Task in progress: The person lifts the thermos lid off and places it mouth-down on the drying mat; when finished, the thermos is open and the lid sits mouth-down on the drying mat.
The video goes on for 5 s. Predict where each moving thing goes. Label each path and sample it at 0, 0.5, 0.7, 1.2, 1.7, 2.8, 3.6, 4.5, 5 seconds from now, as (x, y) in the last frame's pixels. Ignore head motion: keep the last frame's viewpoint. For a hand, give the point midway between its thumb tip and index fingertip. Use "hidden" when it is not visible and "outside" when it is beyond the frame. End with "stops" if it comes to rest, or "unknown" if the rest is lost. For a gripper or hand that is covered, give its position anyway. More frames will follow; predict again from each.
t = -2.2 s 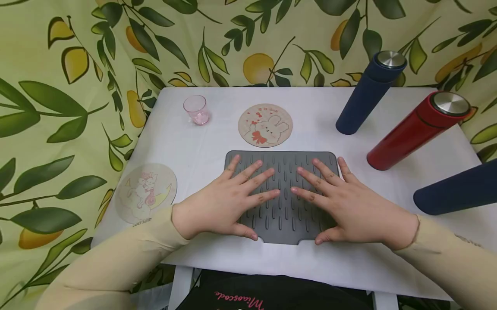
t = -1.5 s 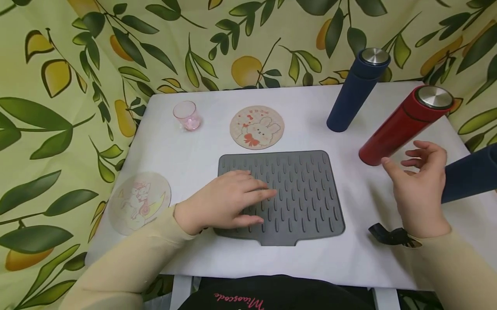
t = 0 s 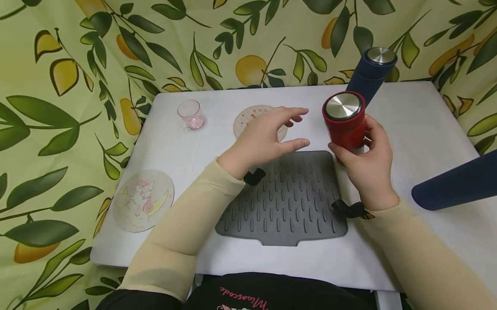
red thermos body: (347, 138) (327, 139) (324, 141) (310, 149) (308, 155) (305, 156) (305, 155) (308, 162) (302, 164)
red lid with steel top: (344, 111) (307, 122) (304, 124) (300, 126) (300, 125) (294, 131) (293, 132) (299, 140) (296, 146)
left hand: (311, 126) (319, 117) (317, 119) (313, 127) (312, 128) (305, 133) (309, 134) (311, 148) (303, 145)
right hand: (348, 128) (324, 134) (320, 136) (309, 142) (305, 145) (300, 149) (300, 150) (301, 158) (300, 157)

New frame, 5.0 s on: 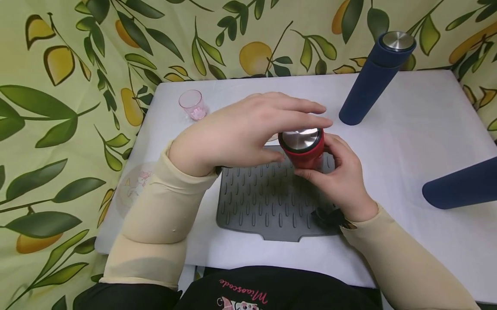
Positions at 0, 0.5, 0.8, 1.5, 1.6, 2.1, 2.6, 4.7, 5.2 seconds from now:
red thermos body: (308, 160) (310, 155) (306, 161) (305, 162) (306, 161) (309, 163) (307, 154) (416, 111) (414, 115)
red lid with steel top: (301, 141) (296, 140) (296, 143) (293, 145) (292, 142) (290, 136) (281, 118) (240, 160) (239, 160)
left hand: (308, 140) (303, 146) (310, 150) (304, 148) (303, 147) (299, 139) (291, 117) (246, 162) (244, 164)
right hand: (306, 152) (301, 156) (303, 154) (302, 156) (302, 156) (302, 157) (306, 153) (427, 99) unknown

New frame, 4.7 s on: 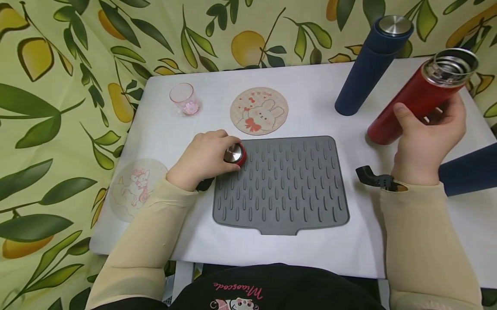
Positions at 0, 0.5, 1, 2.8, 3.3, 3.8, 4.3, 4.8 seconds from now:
red thermos body: (415, 100) (411, 104) (409, 108) (403, 112) stops
red lid with steel top: (235, 155) (233, 155) (231, 157) hidden hidden hidden hidden (223, 162)
navy thermos body: (468, 172) (468, 172) (468, 172) (468, 172) (472, 180) (426, 165) (366, 147) (324, 133)
navy lid with steel top: hidden hidden hidden hidden hidden hidden (424, 103) (355, 94)
left hand: (240, 157) (239, 159) (236, 160) (271, 156) (297, 153) (316, 144) (318, 117) (326, 93)

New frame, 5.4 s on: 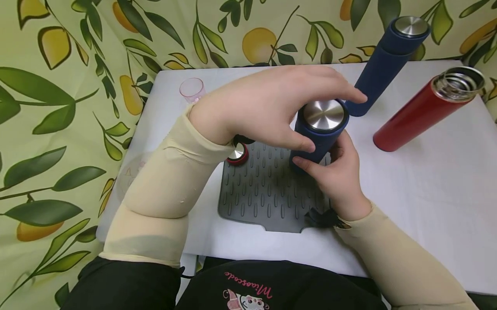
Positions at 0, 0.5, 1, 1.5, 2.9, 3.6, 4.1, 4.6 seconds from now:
navy thermos body: (313, 144) (310, 148) (312, 155) (311, 152) (314, 156) (315, 158) stops
navy lid with steel top: (323, 120) (316, 125) (318, 120) (315, 127) (317, 133) (311, 137) (305, 141) (305, 140)
left hand: (342, 123) (328, 131) (333, 127) (322, 128) (327, 131) (325, 147) (322, 147) (321, 146)

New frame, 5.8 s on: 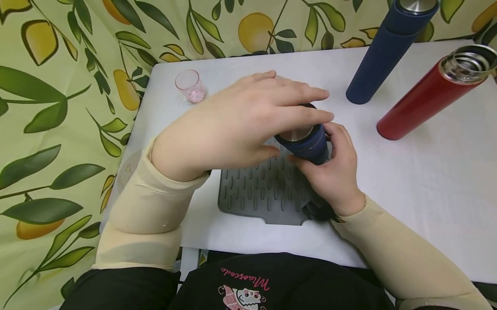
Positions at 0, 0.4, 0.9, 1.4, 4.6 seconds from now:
navy thermos body: (317, 153) (317, 154) (314, 149) (316, 135) hidden
navy lid with steel top: (300, 136) (293, 138) (285, 126) (274, 120) (282, 151)
left hand: (311, 134) (306, 134) (294, 126) (287, 120) (288, 154)
right hand: (305, 138) (303, 139) (302, 138) (314, 132) (450, 129)

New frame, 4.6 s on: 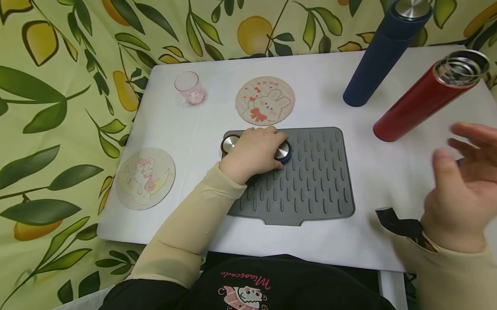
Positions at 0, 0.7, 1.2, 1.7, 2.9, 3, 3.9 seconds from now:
navy thermos body: (376, 63) (376, 63) (375, 62) (360, 65) (317, 111) (317, 116) (317, 158)
navy lid with steel top: (408, 16) (408, 16) (407, 16) (389, 21) (333, 75) (333, 85) (313, 131)
left hand: (287, 156) (290, 144) (297, 133) (301, 112) (343, 88) (343, 97) (315, 134)
right hand: (444, 130) (382, 79) (381, 62) (365, 61) (316, 110) (316, 118) (306, 164)

